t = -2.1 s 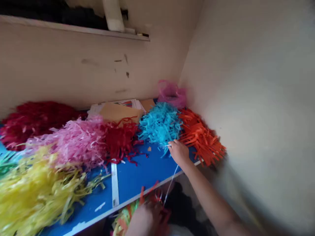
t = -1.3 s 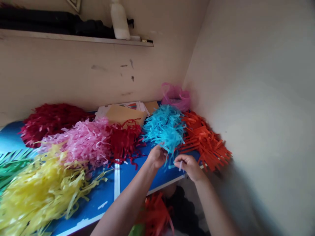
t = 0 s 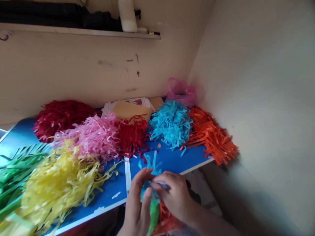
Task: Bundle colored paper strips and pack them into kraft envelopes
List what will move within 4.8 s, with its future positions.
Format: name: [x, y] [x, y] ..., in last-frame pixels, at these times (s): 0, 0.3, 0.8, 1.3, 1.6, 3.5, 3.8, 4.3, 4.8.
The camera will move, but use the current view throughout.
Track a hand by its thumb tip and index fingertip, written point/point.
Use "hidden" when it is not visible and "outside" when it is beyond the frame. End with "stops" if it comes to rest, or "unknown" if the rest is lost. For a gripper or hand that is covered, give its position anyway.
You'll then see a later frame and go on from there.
light blue paper tassel: [149, 174] [156, 197] [151, 190] [153, 199] [153, 202] [139, 208] [136, 205] [148, 206] [148, 206]
red fringed paper tassel: [132, 138] [132, 138] [132, 138] [132, 138] [132, 138] [132, 138] [132, 138] [125, 129] [128, 132]
white string: [161, 184] [172, 162] [161, 175] [158, 174] [157, 176] [201, 205] hidden hidden hidden
multicolored paper tassel garland: [161, 218] [161, 218] [161, 218] [161, 218] [161, 218] [155, 219] [151, 213] [138, 213] [138, 213]
left hand: [144, 189]/[142, 173] [150, 182]/[151, 186] [149, 185]/[151, 184] [152, 181]/[151, 185] [152, 181]/[151, 185] [164, 206]/[168, 211] [166, 206]/[171, 197] [133, 153]/[137, 149] [123, 133]/[125, 134]
right hand: [153, 183]/[152, 185] [163, 171]/[161, 168] [155, 179]/[154, 180] [153, 181]/[154, 183] [154, 181]/[155, 188] [182, 165]/[181, 160] [138, 137]/[137, 137] [134, 124]/[136, 126] [135, 127]/[135, 122]

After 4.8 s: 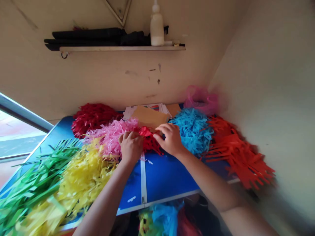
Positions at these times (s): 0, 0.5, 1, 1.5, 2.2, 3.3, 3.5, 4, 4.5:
red fringed paper tassel: [148, 138] [143, 146] [134, 137] [131, 155] [162, 181] [164, 174] [165, 177] [164, 172] [164, 172]
left hand: [143, 137]/[145, 139] [143, 137]/[136, 145] [113, 129]/[111, 130] [133, 174]/[135, 170] [170, 197]/[174, 196] [155, 205]/[159, 187] [159, 182]/[160, 183] [158, 167]/[155, 172] [159, 177]/[162, 175]
right hand: [155, 133]/[155, 128] [149, 142]/[145, 137] [150, 142]/[148, 144] [138, 199]/[133, 189] [183, 177]/[181, 166] [173, 188]/[169, 187] [172, 179]/[172, 182] [172, 166]/[173, 169] [169, 179]/[167, 174]

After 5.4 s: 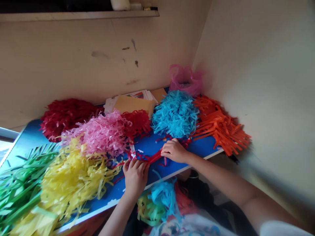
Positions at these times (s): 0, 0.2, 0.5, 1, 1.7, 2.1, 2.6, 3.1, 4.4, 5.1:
red fringed paper tassel: [155, 158] [154, 158] [154, 158] [155, 157] [155, 159] [155, 158] [155, 158] [155, 158] [151, 176] [136, 190]
left hand: [148, 162]/[148, 164] [147, 160]/[145, 167] [147, 160]/[148, 158] [152, 161]/[153, 159] [147, 161]/[147, 165] [148, 162]/[154, 160] [148, 162]/[153, 162] [149, 159]/[151, 160] [144, 176]/[151, 175] [120, 184]/[121, 182]
right hand: [160, 154]/[163, 155] [159, 151]/[163, 153] [161, 149]/[163, 149] [159, 154]/[160, 155] [161, 152]/[164, 152] [160, 154]/[161, 155] [158, 155]/[160, 158] [160, 153]/[161, 154] [150, 180]/[154, 179] [136, 150]/[134, 150]

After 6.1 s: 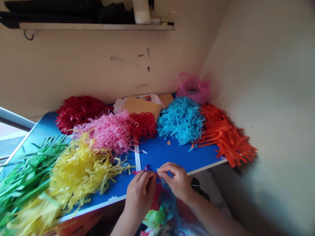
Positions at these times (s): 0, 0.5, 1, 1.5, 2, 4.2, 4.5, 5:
red fringed paper tassel: [155, 191] [156, 192] [157, 187] [164, 184] [157, 203] [172, 209] [168, 212] [168, 212]
pink paper tassel: hidden hidden hidden hidden hidden [114, 144] [113, 140] [112, 155]
white string: hidden hidden hidden hidden [191, 181] [196, 202] [162, 178] [160, 173]
left hand: [154, 176]/[157, 177] [154, 179]/[153, 180] [159, 181]/[160, 180] [162, 184]/[162, 187] [153, 188]/[154, 187] [170, 201]/[168, 202] [126, 146]/[125, 147] [106, 149]/[108, 150]
right hand: [158, 173]/[157, 174] [159, 176]/[159, 173] [164, 176]/[163, 180] [172, 179]/[170, 182] [191, 186]/[189, 190] [180, 174]/[178, 176] [160, 182]/[166, 190] [144, 161]/[147, 160]

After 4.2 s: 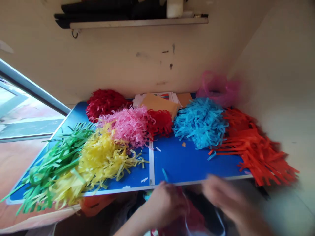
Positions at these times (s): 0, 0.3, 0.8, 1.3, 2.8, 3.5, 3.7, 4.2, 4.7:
pink paper tassel: [134, 136] [133, 132] [131, 146] [142, 159] [168, 199] [169, 205] [169, 209] [158, 200] [158, 200]
yellow paper tassel: hidden hidden hidden hidden [129, 158] [129, 158] [129, 158] [116, 159] [152, 170]
white string: [217, 213] [177, 178] [174, 173] [153, 152] [175, 179] [171, 175] [169, 173] [171, 189] [166, 169]
left hand: [182, 202]/[180, 203] [142, 139]/[141, 140] [125, 140]/[127, 141] [138, 153]/[137, 150] [167, 174]/[165, 174] [172, 180]/[171, 180] [174, 184]/[171, 185] [126, 154]/[129, 153] [151, 172]/[155, 170]
right hand: [199, 179]/[195, 180] [175, 182]/[180, 191] [159, 158]/[161, 157] [152, 147]/[151, 147] [176, 170]/[174, 180] [170, 179]/[174, 186] [174, 177]/[174, 185] [174, 189]/[181, 198] [162, 175]/[162, 166]

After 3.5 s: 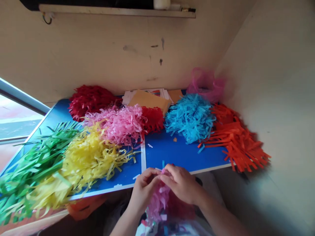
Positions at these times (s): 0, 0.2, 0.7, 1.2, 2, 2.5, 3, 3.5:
pink paper tassel: [159, 198] [159, 203] [148, 195] [148, 195] hidden hidden hidden hidden
yellow paper tassel: [120, 157] [120, 157] [105, 159] [143, 167] [163, 187] [159, 186] [161, 191] [160, 190]
white string: [162, 170] [161, 169] [162, 184] [157, 165] [162, 169] [165, 171] [165, 171] [164, 168]
left hand: [163, 175]/[162, 175] [165, 178]/[162, 180] [117, 153]/[120, 153] [143, 169]/[146, 167] [160, 167]/[161, 174] [159, 167]/[158, 170] [162, 170]/[161, 170] [161, 169]/[161, 168]
right hand: [162, 174]/[166, 180] [165, 172]/[166, 179] [165, 183]/[172, 191] [153, 171]/[153, 162] [164, 168]/[163, 171] [168, 166]/[167, 175] [164, 172]/[169, 186] [166, 170]/[171, 185]

